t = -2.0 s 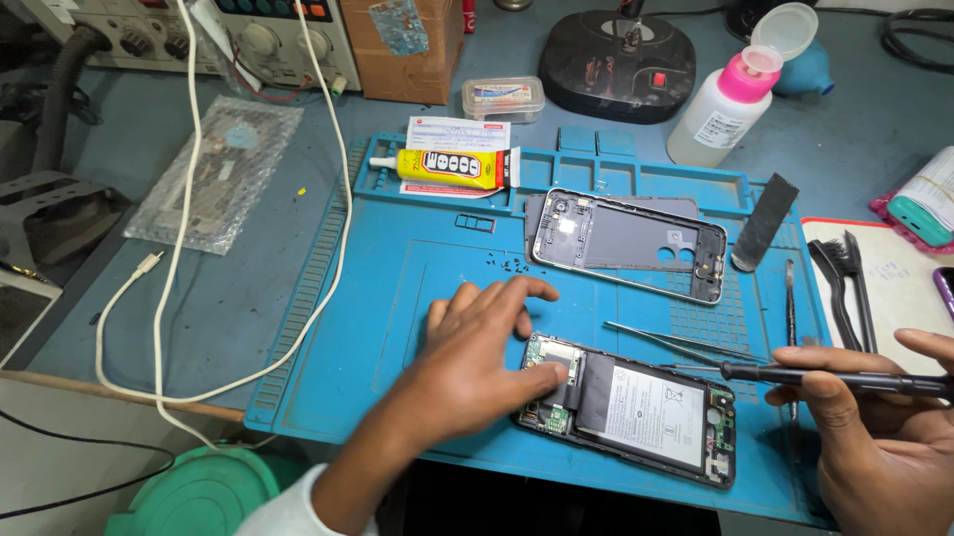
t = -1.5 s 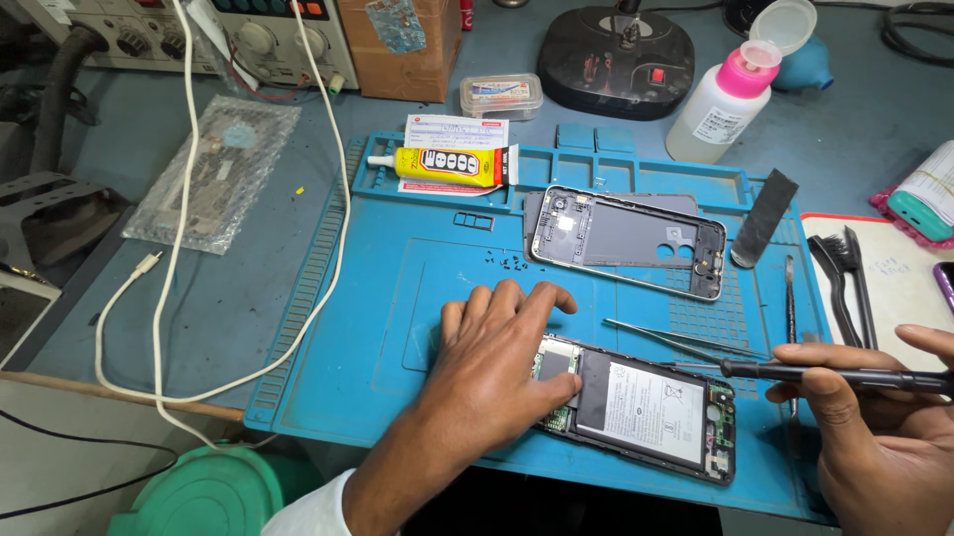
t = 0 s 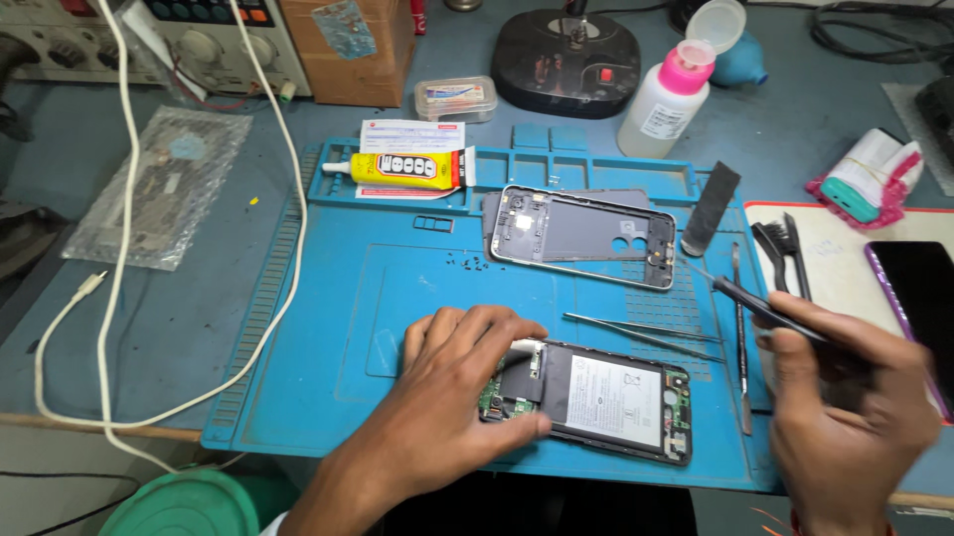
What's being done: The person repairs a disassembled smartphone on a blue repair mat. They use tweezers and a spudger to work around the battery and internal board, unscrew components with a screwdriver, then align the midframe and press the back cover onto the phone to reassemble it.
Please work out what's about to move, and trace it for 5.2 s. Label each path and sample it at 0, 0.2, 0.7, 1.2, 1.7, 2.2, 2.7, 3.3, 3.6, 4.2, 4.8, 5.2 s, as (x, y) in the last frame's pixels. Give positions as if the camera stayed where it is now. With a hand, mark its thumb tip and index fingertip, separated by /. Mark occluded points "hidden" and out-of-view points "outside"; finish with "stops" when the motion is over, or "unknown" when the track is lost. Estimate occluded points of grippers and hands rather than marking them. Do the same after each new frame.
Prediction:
black precision screwdriver: (763, 310) (737, 308) (706, 308) stops
left hand: (539, 430)/(535, 336) (537, 449)/(538, 347) (528, 452)/(521, 360) (521, 452)/(509, 364) stops
right hand: (778, 333)/(814, 327) (745, 341)/(746, 318) (690, 402)/(682, 361) (666, 428)/(656, 400) (667, 424)/(677, 377) (692, 418)/(688, 393) (676, 430)/(665, 400) (668, 423)/(669, 406) (671, 422)/(677, 388) (690, 415)/(691, 388) (666, 427)/(668, 372) (659, 448)/(641, 405)

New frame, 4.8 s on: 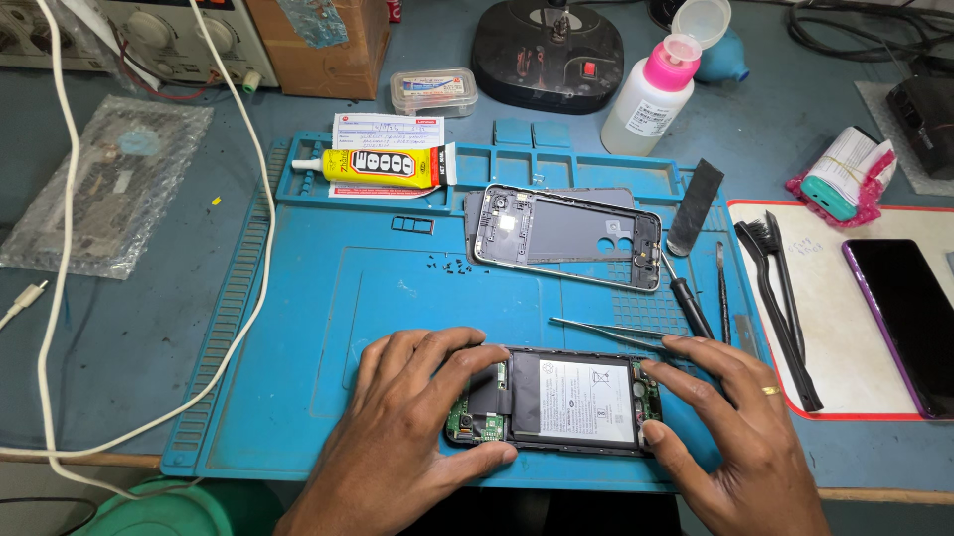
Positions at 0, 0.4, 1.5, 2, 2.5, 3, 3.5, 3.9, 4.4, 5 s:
opened smartphone body with battery: (555, 400) (556, 399) (556, 393) (551, 383) (541, 375) (549, 385) stops
silver-edged phone midframe: (568, 237) (568, 237) (568, 237) (567, 240) (561, 243) (544, 250) (542, 274) (545, 281) stops
left hand: (510, 457)/(494, 354) (514, 458)/(499, 387) (512, 443)/(496, 365) (508, 432)/(491, 351) (490, 418)/(477, 337) (486, 339)/(434, 213) (503, 340)/(468, 196) (497, 348)/(471, 207) (499, 347)/(467, 216) (498, 349)/(468, 215)
right hand: (648, 424)/(651, 369) (643, 445)/(624, 403) (618, 314)/(639, 198) (601, 301)/(617, 197) (593, 297)/(637, 172) (581, 314)/(636, 197) (585, 335)/(635, 218) (593, 340)/(639, 224) (601, 347)/(643, 215) (600, 346)/(646, 218)

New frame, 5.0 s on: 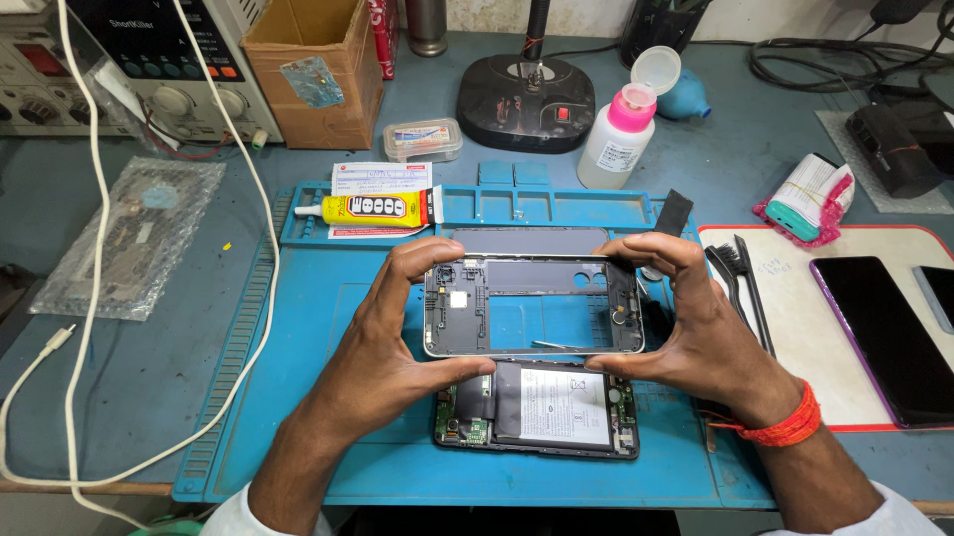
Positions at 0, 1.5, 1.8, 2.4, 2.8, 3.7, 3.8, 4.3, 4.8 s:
left hand: (491, 375)/(458, 248) (490, 368)/(462, 252) (488, 364)/(461, 253) (490, 367)/(461, 255) (491, 368)/(461, 256) (496, 373)/(470, 271) (496, 373)/(470, 271) (495, 374)/(469, 267) (497, 377)/(476, 279)
right hand: (593, 369)/(626, 245) (591, 361)/(620, 241) (609, 312)/(621, 222) (620, 302)/(621, 227) (620, 308)/(624, 230) (624, 307)/(624, 241) (625, 306)/(625, 242) (627, 302)/(626, 239) (625, 312)/(628, 241)

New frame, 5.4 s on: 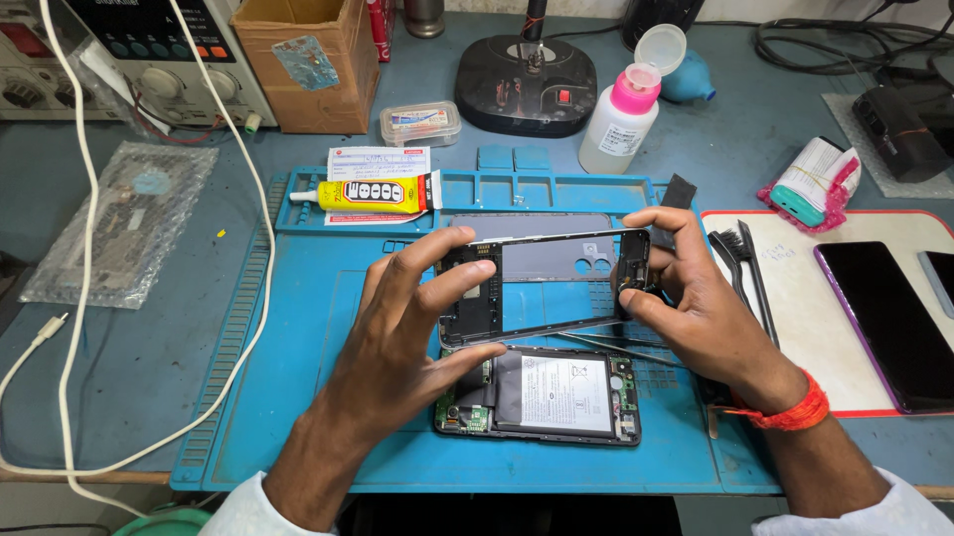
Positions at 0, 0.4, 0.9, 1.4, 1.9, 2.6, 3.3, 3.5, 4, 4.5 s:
silver-edged phone midframe: (544, 286) (546, 285) (542, 292) (540, 293) (540, 286) (484, 214) (531, 263) (560, 279) (554, 248) (546, 313)
metal tweezers: (613, 345) (613, 345) (613, 345) (613, 345) (613, 345) (613, 345) (588, 260) (599, 257) stops
left hand: (500, 363)/(483, 266) (500, 363)/(483, 263) (500, 368)/(479, 263) (498, 364)/(472, 256) (496, 357)/(467, 250) (466, 284)/(405, 190) (495, 336)/(457, 237) (513, 359)/(502, 276) (494, 301)/(465, 197) (485, 345)/(475, 248)
right hand: (625, 299)/(630, 225) (641, 282)/(632, 225) (622, 296)/(620, 238) (623, 308)/(613, 242) (624, 293)/(617, 235) (624, 296)/(620, 264) (639, 249)/(645, 227) (701, 225)/(646, 236) (674, 260)/(635, 251) (618, 349)/(611, 327)

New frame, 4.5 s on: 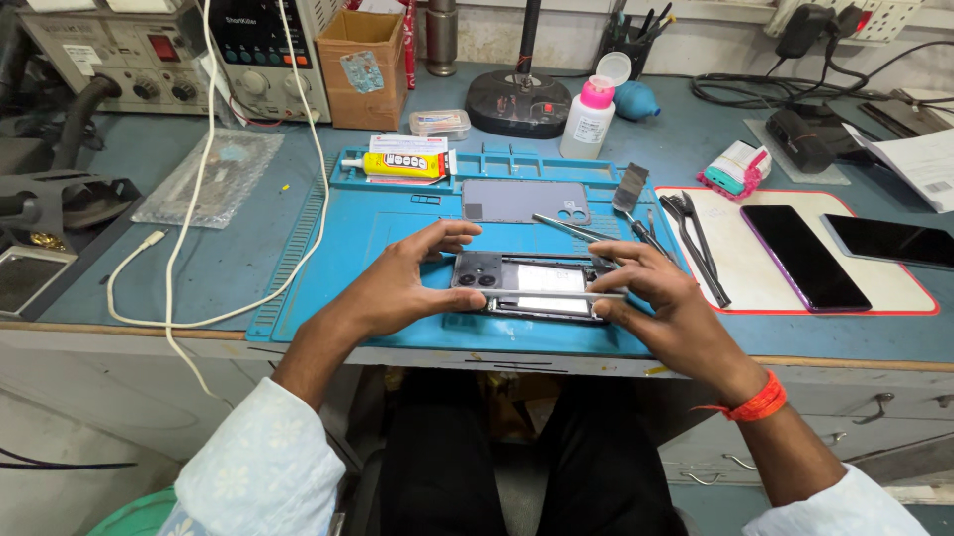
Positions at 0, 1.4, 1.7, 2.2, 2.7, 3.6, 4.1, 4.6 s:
opened smartphone body with battery: (532, 290) (532, 290) (532, 290) (534, 290) (534, 290) (534, 289) (536, 283) (543, 251)
silver-edged phone midframe: (537, 283) (531, 287) (532, 285) (533, 287) (533, 286) (534, 285) (536, 280) (544, 244)
left hand: (485, 306)/(477, 234) (475, 327)/(484, 250) (478, 324)/(482, 246) (476, 325)/(473, 296) (480, 323)/(469, 294) (480, 321)/(478, 274) (489, 306)/(494, 250) (492, 254)/(496, 228)
right hand: (598, 311)/(591, 295) (581, 329)/(584, 270) (583, 328)/(583, 260) (583, 330)/(580, 273) (582, 329)/(581, 271) (586, 332)/(584, 260) (588, 319)/(581, 266) (592, 272)/(584, 233)

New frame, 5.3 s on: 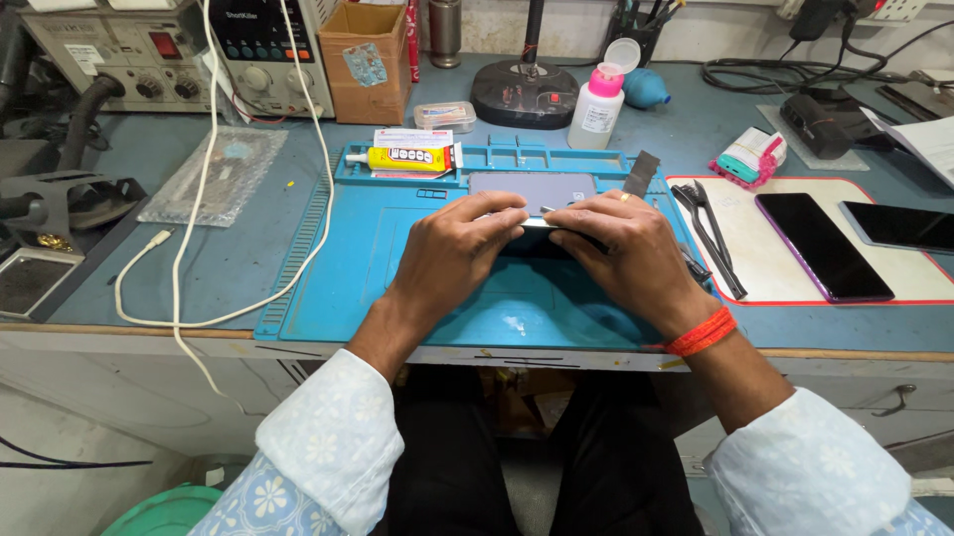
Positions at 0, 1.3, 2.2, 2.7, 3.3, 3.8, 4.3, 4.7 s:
opened smartphone body with battery: (537, 232) (568, 239) (562, 254) (544, 264) (533, 276) (542, 281) (553, 273) (553, 273)
silver-edged phone midframe: (537, 223) (568, 232) (562, 248) (545, 257) (533, 270) (542, 274) (554, 267) (554, 268)
left hand: (520, 232)/(524, 215) (533, 260)/(530, 222) (542, 262)/(545, 233) (498, 279)/(500, 238) (528, 282)/(529, 260) (521, 288)/(517, 257) (491, 278)/(491, 257) (492, 278)/(492, 256)
right hand: (553, 242)/(549, 219) (588, 264)/(602, 212) (586, 266)/(596, 229) (585, 281)/(585, 255) (564, 287)/(555, 262) (578, 293)/(580, 262) (617, 284)/(613, 258) (616, 283)/(614, 261)

